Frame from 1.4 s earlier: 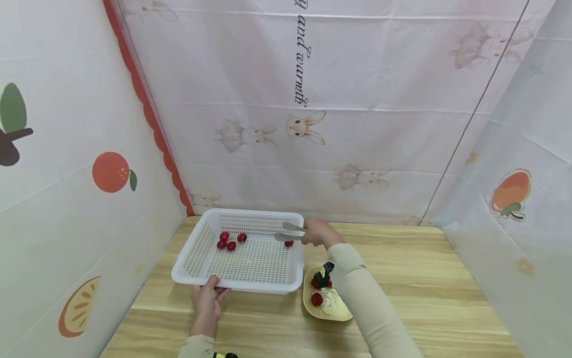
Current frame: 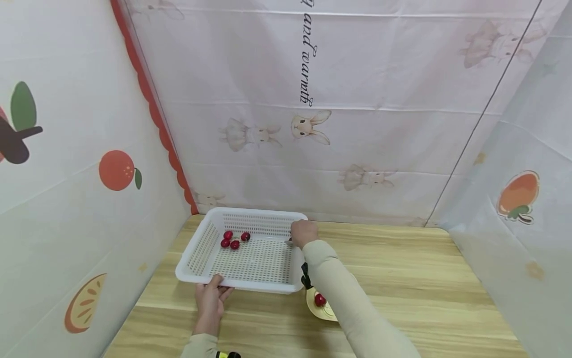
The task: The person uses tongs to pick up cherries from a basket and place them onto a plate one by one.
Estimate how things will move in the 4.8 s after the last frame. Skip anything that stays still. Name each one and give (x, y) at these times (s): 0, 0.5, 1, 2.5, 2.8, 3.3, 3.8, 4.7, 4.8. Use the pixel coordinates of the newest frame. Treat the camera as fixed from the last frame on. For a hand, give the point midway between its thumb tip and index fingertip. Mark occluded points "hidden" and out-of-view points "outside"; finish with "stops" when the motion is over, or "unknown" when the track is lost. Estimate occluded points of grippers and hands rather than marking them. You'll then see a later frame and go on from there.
metal tongs: (290, 240) hidden hidden (290, 243) (292, 244) (298, 245) (302, 248) (321, 264) (323, 265)
red cherry: hidden hidden hidden (280, 240) (281, 239) (284, 239) (287, 241) (303, 254) (305, 256)
right hand: (292, 238) (289, 240) (289, 243) (299, 249) (301, 250) (306, 252) (311, 256) (329, 272) (330, 272)

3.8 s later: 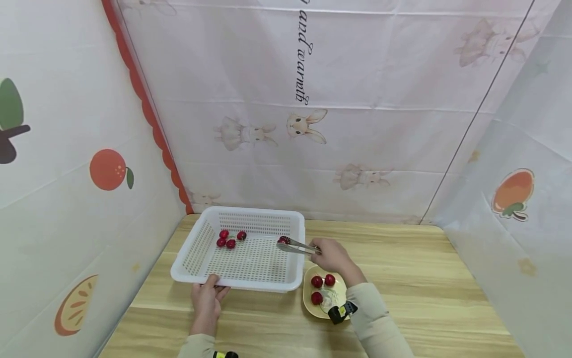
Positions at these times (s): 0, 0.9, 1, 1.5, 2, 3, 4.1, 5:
metal tongs: (299, 247) (317, 262) (319, 263) (331, 274) (340, 282) (346, 300) (345, 291) (328, 268)
red cherry: (283, 240) (300, 253) (301, 255) (314, 263) (323, 272) (328, 292) (325, 298) (325, 298)
right hand: (307, 254) (325, 270) (327, 271) (338, 283) (346, 292) (354, 307) (351, 301) (338, 278)

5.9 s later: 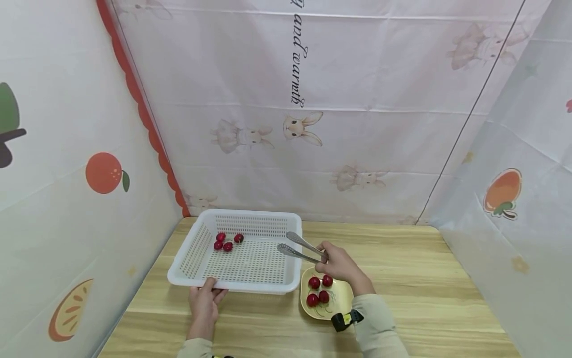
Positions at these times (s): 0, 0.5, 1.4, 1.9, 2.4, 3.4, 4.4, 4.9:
metal tongs: (303, 249) (288, 246) (267, 243) (254, 242) (248, 242) (245, 250) stops
right hand: (313, 259) (297, 255) (277, 251) (263, 249) (255, 250) (252, 257) stops

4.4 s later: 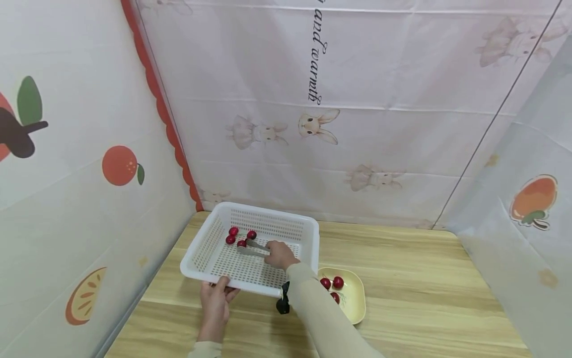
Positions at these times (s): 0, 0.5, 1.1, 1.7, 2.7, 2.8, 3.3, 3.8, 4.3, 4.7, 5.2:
metal tongs: (256, 250) (256, 251) (257, 250) (262, 252) (277, 252) (279, 253) (288, 257) (299, 259) (310, 263) (319, 267) (331, 273)
red cherry: (242, 245) (242, 246) (241, 245) (245, 247) (259, 247) (260, 246) (269, 251) (279, 253) (289, 255) (297, 258) (308, 263)
right hand: (263, 253) (263, 254) (266, 254) (271, 256) (286, 257) (288, 258) (298, 263) (311, 266) (321, 271) (329, 276) (339, 282)

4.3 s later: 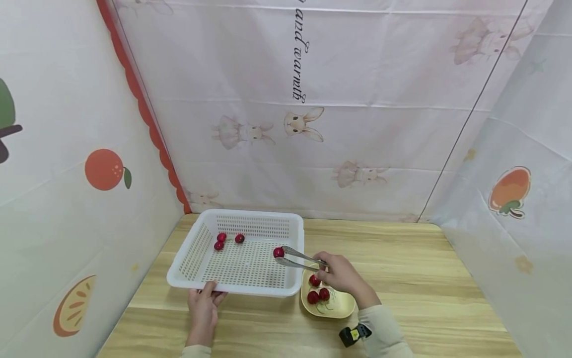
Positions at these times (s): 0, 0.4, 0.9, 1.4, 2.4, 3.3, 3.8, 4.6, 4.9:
metal tongs: (300, 260) (310, 263) (322, 268) (333, 274) (354, 284) (358, 283) (343, 269) (308, 252) (297, 249)
red cherry: (279, 253) (287, 255) (298, 260) (309, 263) (334, 273) (338, 295) stops
right hand: (311, 267) (320, 272) (330, 277) (341, 283) (362, 295) (366, 295) (348, 280) (317, 263) (307, 259)

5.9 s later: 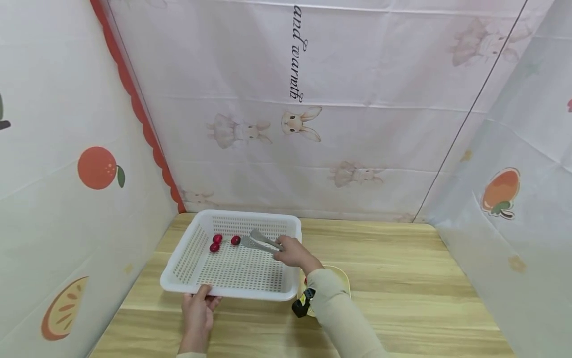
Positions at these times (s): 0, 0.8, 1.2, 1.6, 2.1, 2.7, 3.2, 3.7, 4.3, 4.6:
metal tongs: (263, 243) (249, 246) (243, 246) (242, 245) (243, 246) (244, 247) (243, 246) (251, 247) (260, 248) (266, 248)
red cherry: (235, 240) (235, 240) (235, 240) (235, 240) (236, 242) (237, 241) (234, 240) (241, 239) (247, 239) (252, 239)
right hand: (271, 251) (254, 256) (247, 255) (246, 255) (248, 255) (252, 256) (251, 255) (260, 253) (269, 254) (275, 255)

